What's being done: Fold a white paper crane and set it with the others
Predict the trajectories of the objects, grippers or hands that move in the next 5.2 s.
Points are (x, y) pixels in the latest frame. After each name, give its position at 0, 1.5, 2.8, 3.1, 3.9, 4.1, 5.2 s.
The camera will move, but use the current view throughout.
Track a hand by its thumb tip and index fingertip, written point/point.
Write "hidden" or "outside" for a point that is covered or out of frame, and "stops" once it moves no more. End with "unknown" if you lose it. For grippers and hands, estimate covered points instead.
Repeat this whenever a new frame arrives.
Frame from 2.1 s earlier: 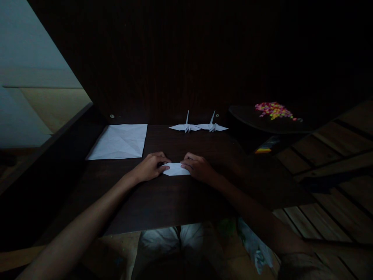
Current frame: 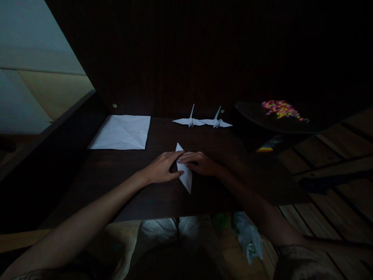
partly folded white paper crane: (184, 168) (180, 169) (181, 165) (180, 165) (177, 163) (178, 163) (179, 160)
left hand: (183, 174)/(186, 153) (174, 172)/(179, 166) (178, 165)/(181, 160) (179, 167)/(180, 163) (169, 174)/(174, 171) (171, 171)/(178, 167) (177, 164)/(180, 161)
right hand: (185, 166)/(177, 165) (184, 168)/(177, 164) (182, 163)/(181, 162) (182, 163)/(182, 163) (184, 172)/(184, 173) (184, 170)/(181, 168) (182, 154)/(181, 155)

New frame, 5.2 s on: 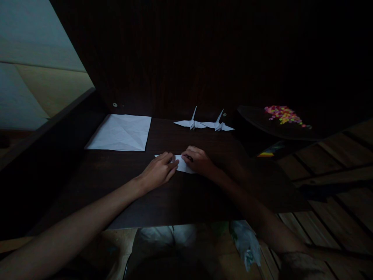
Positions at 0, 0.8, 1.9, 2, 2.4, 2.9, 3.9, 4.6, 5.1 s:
left hand: (177, 168)/(180, 165) (177, 169)/(180, 162) (178, 169)/(177, 164) (178, 169)/(177, 165) (177, 170)/(177, 164) (178, 169)/(176, 163) (177, 170)/(179, 161) stops
right hand: (182, 157)/(181, 158) (184, 159)/(180, 162) (186, 164)/(180, 163) (186, 164)/(180, 163) (184, 164)/(179, 163) (185, 165)/(177, 163) (189, 166)/(177, 162) (190, 166)/(178, 162) (191, 163)/(183, 163)

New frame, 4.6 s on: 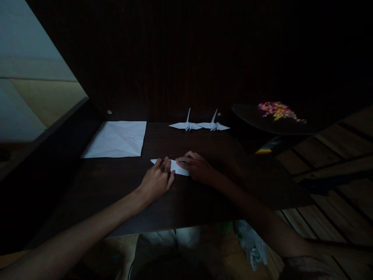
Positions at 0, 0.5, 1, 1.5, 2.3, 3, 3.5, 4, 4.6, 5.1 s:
left hand: (175, 172)/(172, 162) (175, 173)/(175, 162) (175, 171)/(176, 163) (174, 172)/(181, 162) (173, 172)/(183, 163) (177, 172)/(183, 164) (177, 172)/(184, 163) (177, 172)/(184, 163) (178, 170)/(179, 154) (179, 170)/(179, 159)
right hand: (188, 168)/(175, 165) (189, 165)/(180, 166) (188, 167)/(181, 166) (191, 163)/(183, 160) (188, 167)/(185, 166) (188, 169)/(185, 166) (187, 169)/(186, 167) (188, 169)/(188, 170) (184, 164)/(182, 162) (182, 163)/(182, 164)

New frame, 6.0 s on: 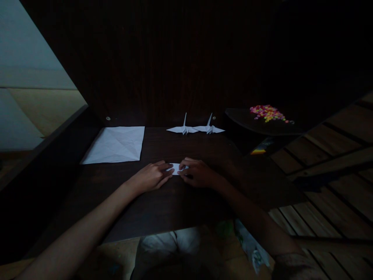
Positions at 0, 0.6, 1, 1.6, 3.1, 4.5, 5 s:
partly folded white paper crane: (176, 169) (176, 168) (176, 167) (177, 172) (179, 172) (179, 171) (180, 160)
left hand: (171, 177)/(175, 173) (170, 176)/(174, 173) (171, 169)/(173, 167) (176, 171)/(177, 171) (175, 169)/(177, 170) (177, 170)/(177, 171) (177, 163)/(176, 161)
right hand: (182, 176)/(180, 178) (181, 174)/(181, 175) (182, 165)/(181, 166) (180, 169)/(181, 171) (182, 166)/(183, 167) (190, 159)/(190, 148) (183, 160)/(185, 161)

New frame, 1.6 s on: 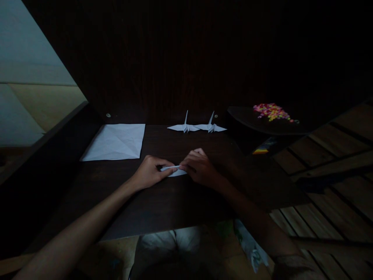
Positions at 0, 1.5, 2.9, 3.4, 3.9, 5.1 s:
partly folded white paper crane: (177, 170) (179, 171) (179, 170) (180, 159) (179, 165) (177, 162)
left hand: (176, 169)/(177, 169) (175, 168)/(177, 169) (177, 169)/(177, 170) (177, 161)/(176, 160) (178, 164)/(180, 166) (178, 161)/(174, 164)
right hand: (180, 168)/(181, 169) (182, 165)/(183, 166) (190, 158)/(190, 146) (183, 159)/(185, 160) (182, 159)/(184, 164) (178, 163)/(184, 171)

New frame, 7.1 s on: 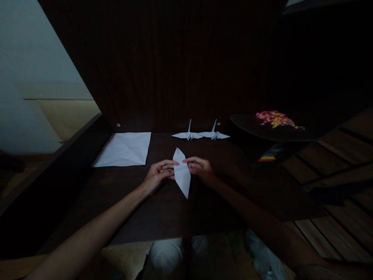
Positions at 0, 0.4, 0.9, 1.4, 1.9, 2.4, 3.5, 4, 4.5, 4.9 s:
left hand: (176, 172)/(178, 165) (179, 171)/(178, 165) (181, 168)/(178, 171) (181, 170)/(174, 164) (182, 169)/(173, 162) (177, 173)/(180, 172) (175, 179)/(178, 180) (178, 175)/(175, 176) (176, 172)/(176, 167) (176, 172)/(175, 156)
right hand: (187, 170)/(184, 163) (187, 169)/(184, 164) (186, 166)/(188, 170) (186, 166)/(193, 164) (186, 165)/(188, 166) (185, 173)/(183, 174) (183, 180)/(182, 181) (182, 173)/(182, 176) (181, 172)/(184, 175) (180, 172)/(184, 173)

